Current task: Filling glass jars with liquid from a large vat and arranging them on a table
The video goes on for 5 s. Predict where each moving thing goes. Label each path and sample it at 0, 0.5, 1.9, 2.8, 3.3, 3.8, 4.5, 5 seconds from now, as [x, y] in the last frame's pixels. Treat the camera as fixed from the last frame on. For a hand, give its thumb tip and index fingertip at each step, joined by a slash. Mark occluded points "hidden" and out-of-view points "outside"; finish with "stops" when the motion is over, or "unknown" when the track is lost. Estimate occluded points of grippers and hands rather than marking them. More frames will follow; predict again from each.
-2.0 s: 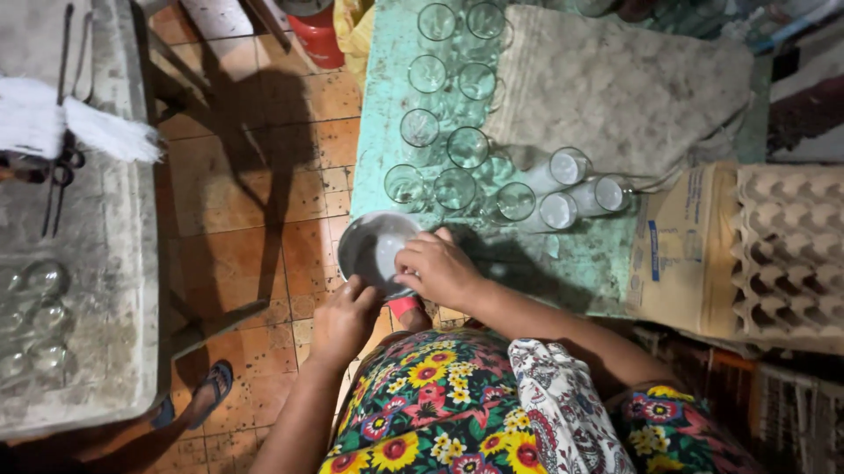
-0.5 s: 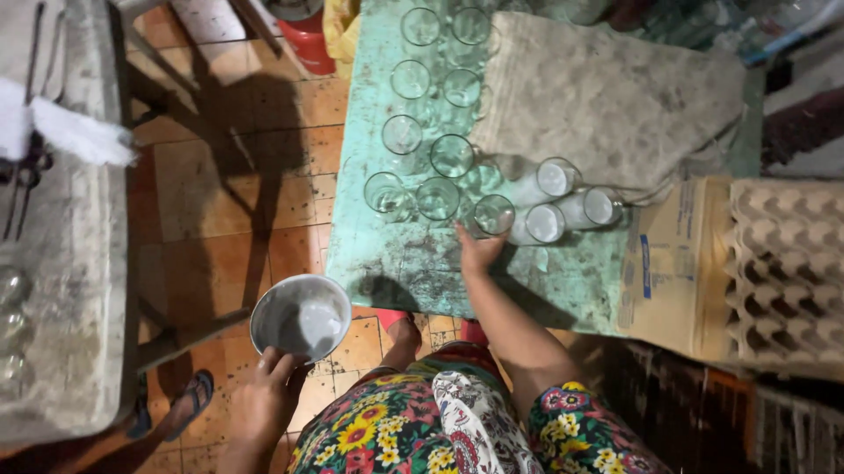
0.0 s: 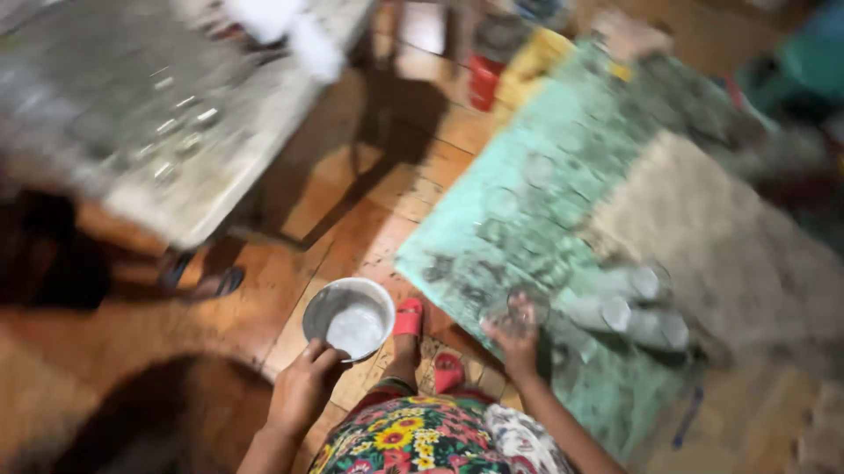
metal bowl: [350, 320] outside outside outside outside outside outside outside
clear glass jar: [522, 311] [317, 401] outside outside outside outside outside outside
left hand: [349, 368]/[345, 361] outside outside outside outside outside outside outside
right hand: [485, 327]/[520, 297] [335, 419]/[325, 349] outside outside outside outside outside outside

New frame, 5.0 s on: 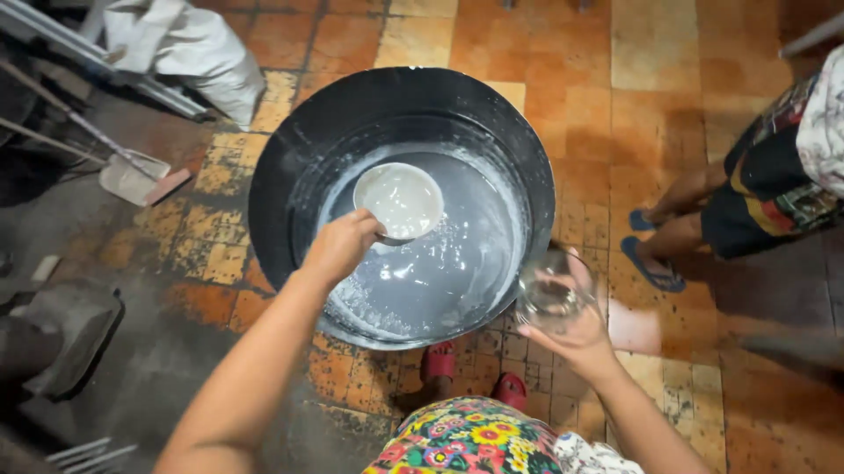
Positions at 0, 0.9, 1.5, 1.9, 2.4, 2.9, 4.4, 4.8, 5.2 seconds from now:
metal bowl: [398, 203] [327, 215] [331, 228] [334, 225] [332, 216] [339, 208] [416, 193] [328, 158] [427, 229]
clear glass jar: [554, 292] [467, 238] [436, 244] [428, 249] [429, 251] [430, 250] [439, 251] [508, 244] [599, 278]
left hand: [376, 235]/[378, 238] [304, 268]/[295, 279] [309, 282]/[291, 302] [302, 279]/[289, 302] [283, 269]/[282, 295] [265, 267]/[276, 295] [370, 280]/[373, 299] [323, 209]/[323, 205] [431, 240]/[426, 243]
right hand: [514, 340]/[566, 254] [450, 291]/[484, 195] [424, 303]/[454, 202] [412, 307]/[447, 201] [413, 307]/[450, 197] [412, 311]/[446, 198] [409, 305]/[448, 197] [477, 292]/[503, 235] [546, 306]/[602, 245]

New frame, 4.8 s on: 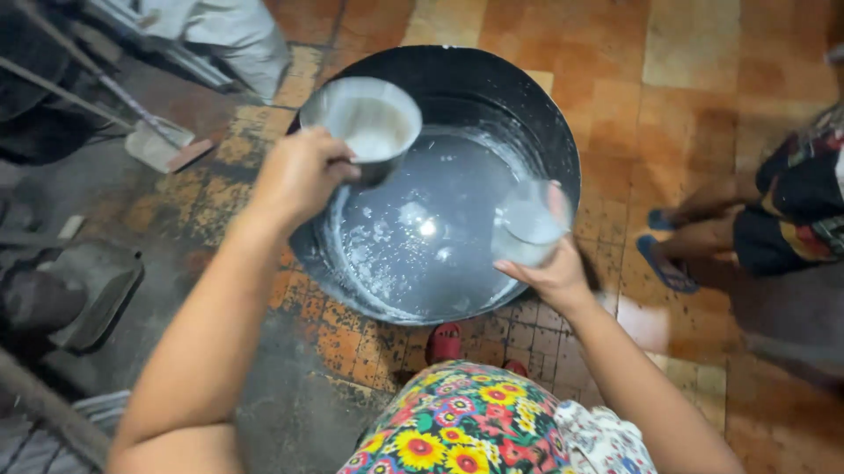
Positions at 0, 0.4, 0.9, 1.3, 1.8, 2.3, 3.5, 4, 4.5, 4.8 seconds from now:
metal bowl: [361, 125] [445, 210] [459, 223] [415, 256] [429, 241] [419, 216] [344, 175] [352, 176] stops
clear glass jar: [530, 224] [620, 260] [639, 272] [628, 273] [615, 273] [565, 255] [459, 228] [442, 225] stops
left hand: [352, 175]/[353, 172] [448, 221]/[442, 223] [451, 231]/[456, 234] [411, 262]/[414, 266] [439, 261]/[434, 262] [397, 239]/[399, 241] [315, 238]/[308, 261] [321, 249]/[318, 265] [310, 255]/[312, 280] [304, 253]/[312, 279]
right hand: [496, 268]/[525, 214] [564, 284]/[625, 229] [579, 277]/[682, 230] [563, 289]/[669, 229] [555, 285]/[655, 232] [524, 285]/[589, 214] [428, 286]/[470, 189] [414, 282]/[453, 180] [420, 282]/[460, 177] [417, 282]/[460, 178]

